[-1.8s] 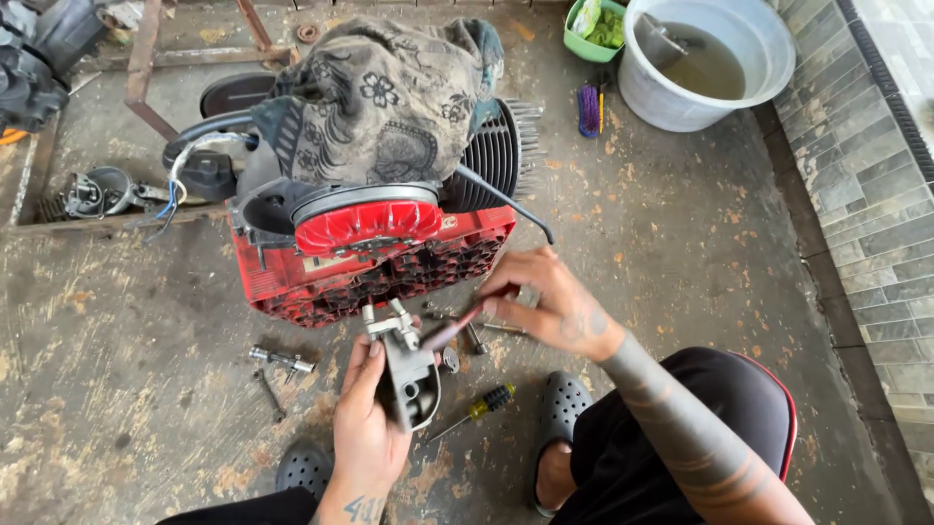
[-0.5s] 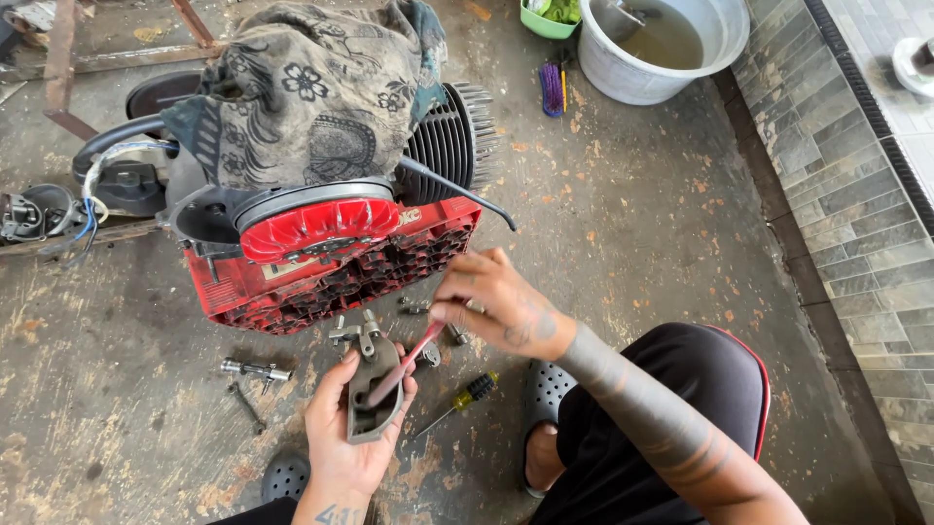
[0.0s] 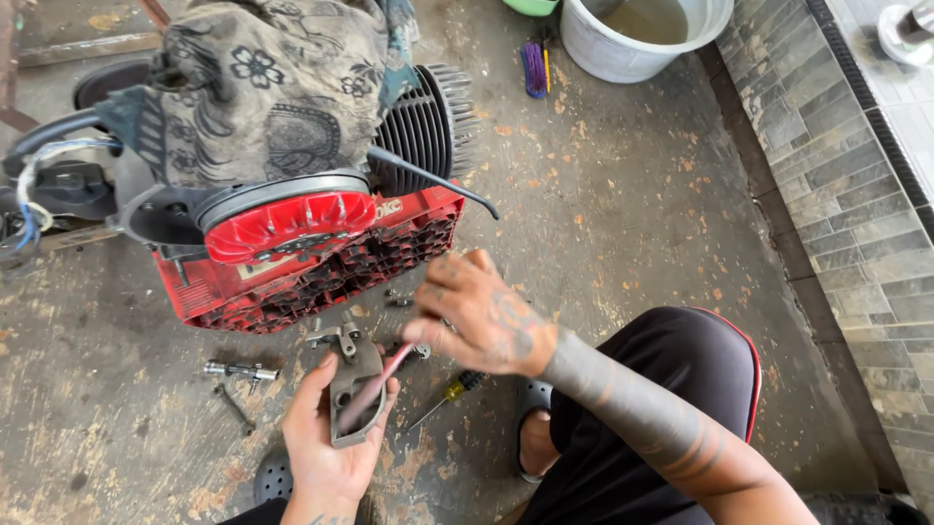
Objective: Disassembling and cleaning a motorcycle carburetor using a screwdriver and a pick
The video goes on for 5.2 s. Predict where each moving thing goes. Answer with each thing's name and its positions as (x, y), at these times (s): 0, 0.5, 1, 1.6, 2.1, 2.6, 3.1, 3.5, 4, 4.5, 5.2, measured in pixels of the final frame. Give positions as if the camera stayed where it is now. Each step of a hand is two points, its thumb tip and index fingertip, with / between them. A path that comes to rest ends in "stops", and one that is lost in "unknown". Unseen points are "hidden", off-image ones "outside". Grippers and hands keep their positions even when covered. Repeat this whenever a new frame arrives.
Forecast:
grey metal carburetor housing: (356, 389) (364, 399) (369, 396) (373, 395) (361, 401) (361, 408) (358, 408) (362, 403) (358, 405) (320, 407) (327, 402)
red toothbrush: (384, 373) (381, 392) (400, 362) (407, 360) (392, 394) (400, 347) (393, 381) (386, 402) (428, 349) (420, 337) (426, 334)
left hand: (323, 365)/(349, 348) (334, 379)/(354, 347) (344, 378)/(350, 361) (345, 376)/(352, 353) (339, 380)/(365, 347) (338, 382)/(364, 347) (331, 383)/(354, 352) (337, 382)/(364, 349) (351, 394)/(335, 358) (327, 400)/(304, 355) (337, 402)/(295, 370)
right hand: (405, 338)/(425, 323) (394, 357)/(415, 329) (406, 328)/(436, 321) (397, 326)/(440, 320) (394, 345)/(425, 327) (408, 289)/(441, 295) (399, 313)/(433, 319) (390, 335)/(426, 328) (415, 298)/(464, 296) (419, 282)/(466, 294) (434, 283)/(475, 294)

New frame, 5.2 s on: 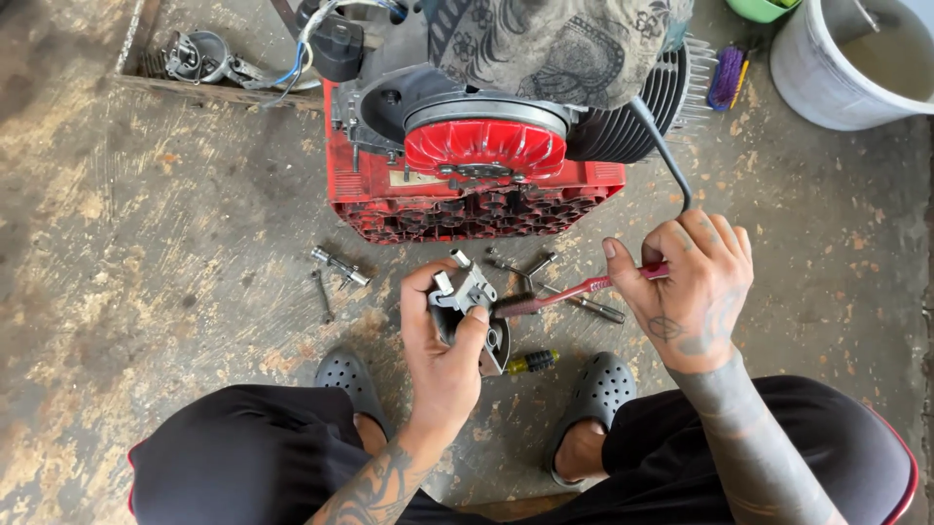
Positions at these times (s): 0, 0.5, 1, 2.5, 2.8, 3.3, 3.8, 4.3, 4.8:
grey metal carburetor housing: (473, 312) (477, 317) (481, 310) (510, 334) (507, 333) (507, 347) (507, 363) (502, 354) (519, 360)
red toothbrush: (578, 289) (577, 300) (585, 295) (516, 340) (508, 346) (562, 289) (550, 336) (598, 288) (599, 271)
left hand: (481, 316)/(455, 270) (485, 318)/(465, 270) (472, 304)/(462, 261) (490, 313)/(505, 275) (495, 313)/(509, 284) (499, 319)/(515, 300) (503, 328)/(525, 313) (494, 330)/(519, 311) (512, 347)/(534, 303)
right hand: (607, 243)/(650, 270) (608, 249)/(650, 274) (613, 242)/(653, 263) (572, 269)/(603, 296) (562, 278)/(597, 301) (603, 228)/(631, 259) (596, 258)/(618, 292) (648, 220)/(674, 256) (639, 223)/(651, 251)

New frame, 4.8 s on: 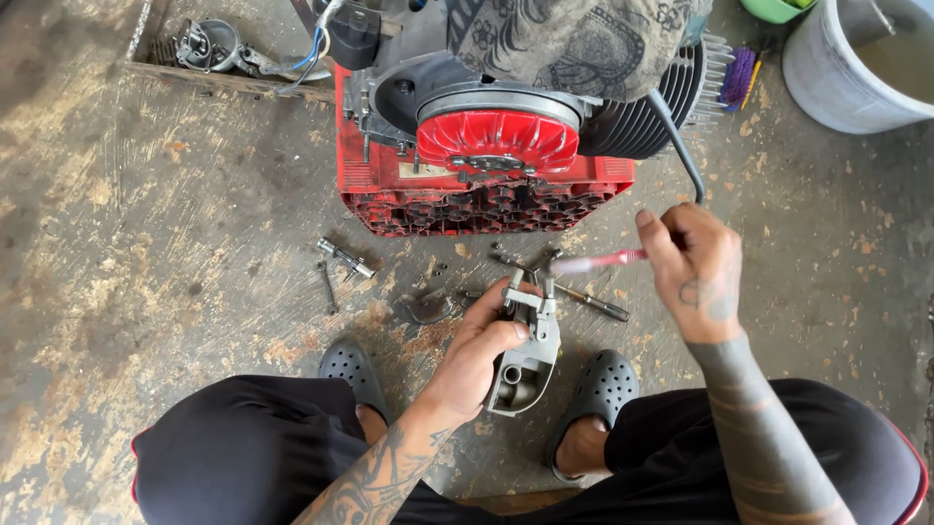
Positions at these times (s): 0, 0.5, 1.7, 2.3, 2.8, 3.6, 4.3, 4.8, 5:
grey metal carburetor housing: (524, 353) (523, 334) (486, 300) (341, 331) (217, 380) (193, 395) (300, 331) (412, 413) (451, 424)
red toothbrush: (613, 260) (602, 293) (584, 318) (528, 352) (518, 348) (523, 342) stops
small dark wrench: (327, 287) (327, 287) (327, 287) (327, 287) (327, 287) (278, 253) (120, 353) outside outside
left hand: (517, 340)/(540, 296) (520, 321)/(520, 270) (457, 272)/(469, 233) (296, 309)/(325, 282) (163, 375)/(195, 332) (153, 377)/(178, 349) (257, 303)/(269, 270) (396, 369)/(416, 319) (457, 386)/(465, 323)
right hand: (645, 219)/(656, 248) (637, 238)/(663, 264) (607, 258)/(639, 287) (550, 354)/(544, 338) (540, 353)/(529, 340) (328, 298)/(338, 286) (427, 304)/(420, 289) (517, 366)/(488, 372) (568, 376)/(550, 340)

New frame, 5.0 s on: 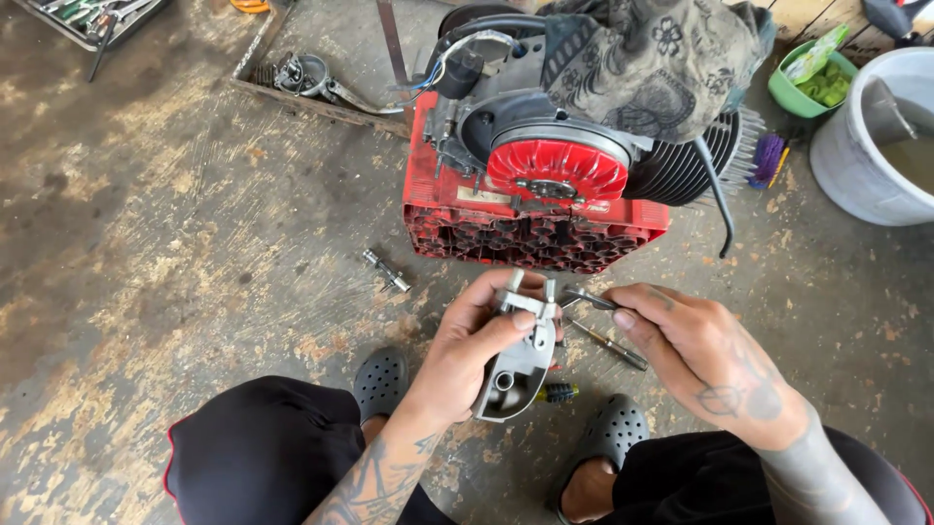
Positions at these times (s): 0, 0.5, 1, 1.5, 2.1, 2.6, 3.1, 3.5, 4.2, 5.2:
grey metal carburetor housing: (517, 359) (526, 341) (528, 326) (537, 371) (546, 360) (544, 394) (538, 392) (530, 401) (566, 325) (534, 297)
small dark wrench: (598, 302) (650, 265) (648, 222) (657, 216) (668, 224) (674, 233) (685, 191) (734, 152) (685, 193) (704, 213)
left hand: (529, 325)/(538, 280) (550, 332)/(560, 290) (550, 338)/(563, 291) (589, 358)/(553, 335) (586, 373)/(550, 317) (578, 403)/(559, 341) (529, 310)/(540, 306) (524, 292)/(556, 317) (552, 315)/(559, 285) (535, 334)/(547, 251)
right hand: (623, 328)/(609, 300) (636, 334)/(627, 308) (614, 338)/(616, 310) (602, 340)/(618, 334) (607, 361)/(620, 344) (602, 380)/(630, 359) (595, 351)/(579, 333) (563, 378)/(562, 379) (589, 306)/(586, 317) (653, 318)/(646, 285)

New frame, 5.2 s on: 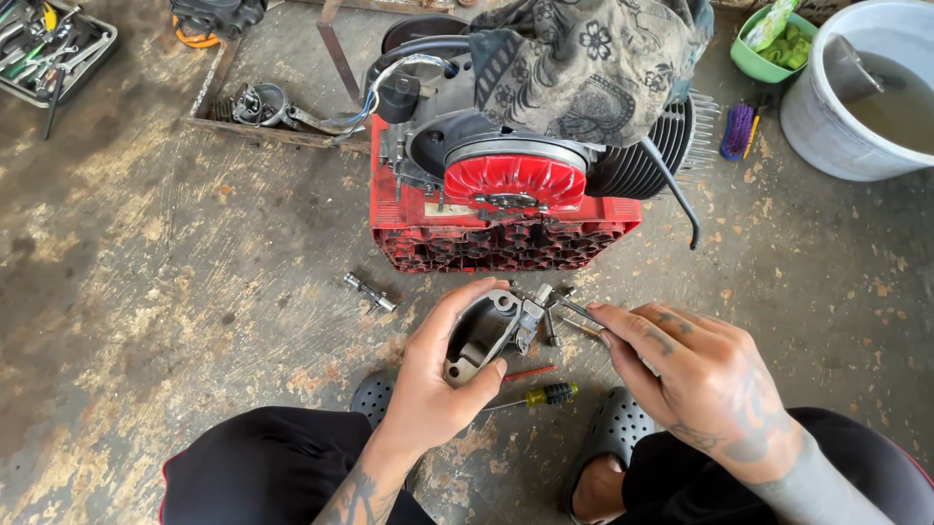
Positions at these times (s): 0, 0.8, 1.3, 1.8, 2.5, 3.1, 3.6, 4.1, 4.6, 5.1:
grey metal carburetor housing: (489, 334) (510, 353) (480, 336) (499, 353) (498, 352) (495, 351) (511, 364) (499, 349) (504, 364) (506, 365)
left hand: (495, 372)/(495, 284) (498, 397)/(521, 305) (485, 373)/(485, 287) (505, 382)/(511, 304) (495, 393)/(504, 304) (495, 379)/(498, 305) (512, 386)/(512, 319) (495, 390)/(503, 301) (506, 386)/(509, 318) (510, 392)/(511, 320)
right hand: (615, 340)/(602, 308) (583, 315)/(577, 293) (601, 327)/(593, 303) (604, 344)/(596, 312) (584, 317)/(586, 303) (597, 336)/(591, 312) (596, 333)/(593, 313) (586, 315)/(589, 296) (591, 344)/(584, 325) (587, 343)/(586, 321)

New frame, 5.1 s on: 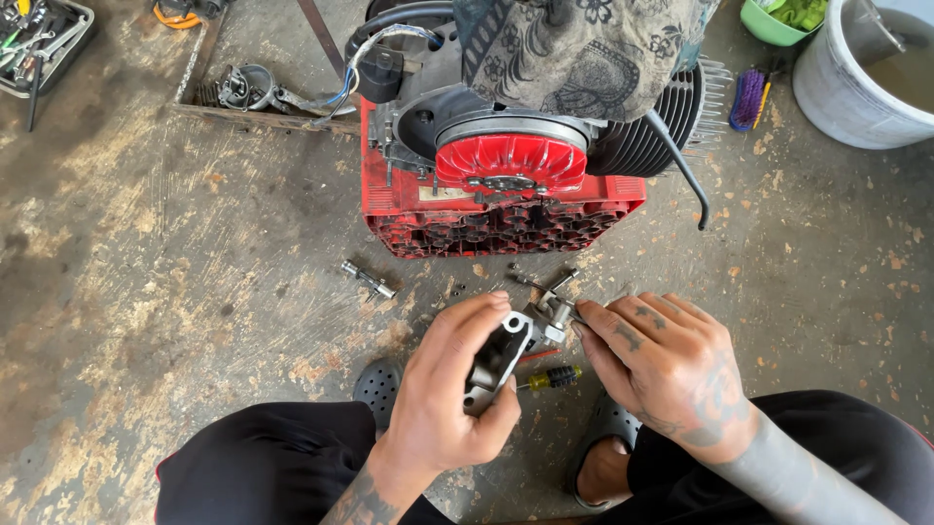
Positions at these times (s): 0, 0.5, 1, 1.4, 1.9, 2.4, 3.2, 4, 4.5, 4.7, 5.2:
grey metal carburetor housing: (502, 354) (501, 357) (472, 340) (496, 364) (516, 377) (512, 359) (519, 370) (520, 370) (520, 366) (519, 366) (530, 370)
small dark wrench: (575, 314) (572, 306) (578, 307) (572, 312) (587, 313) (614, 308) (629, 328) (639, 315) (653, 301) (654, 298) (615, 302)
left hand: (508, 381)/(507, 307) (481, 394)/(512, 300) (483, 374)/(477, 287) (501, 384)/(500, 317) (522, 418)/(527, 329) (507, 403)/(520, 311) (487, 374)/(538, 314) (490, 376)/(536, 319) (489, 368)/(537, 317) (489, 360)/(543, 318) (503, 366)/(551, 327)
right hand: (588, 329)/(586, 307) (586, 313)/(581, 287) (592, 322)/(584, 296) (592, 328)/(584, 305) (596, 319)/(589, 293) (594, 326)/(592, 344) (594, 338)/(573, 331) (592, 331)/(578, 325) (594, 325)/(591, 311) (594, 325)/(593, 311) (581, 312)/(599, 346)

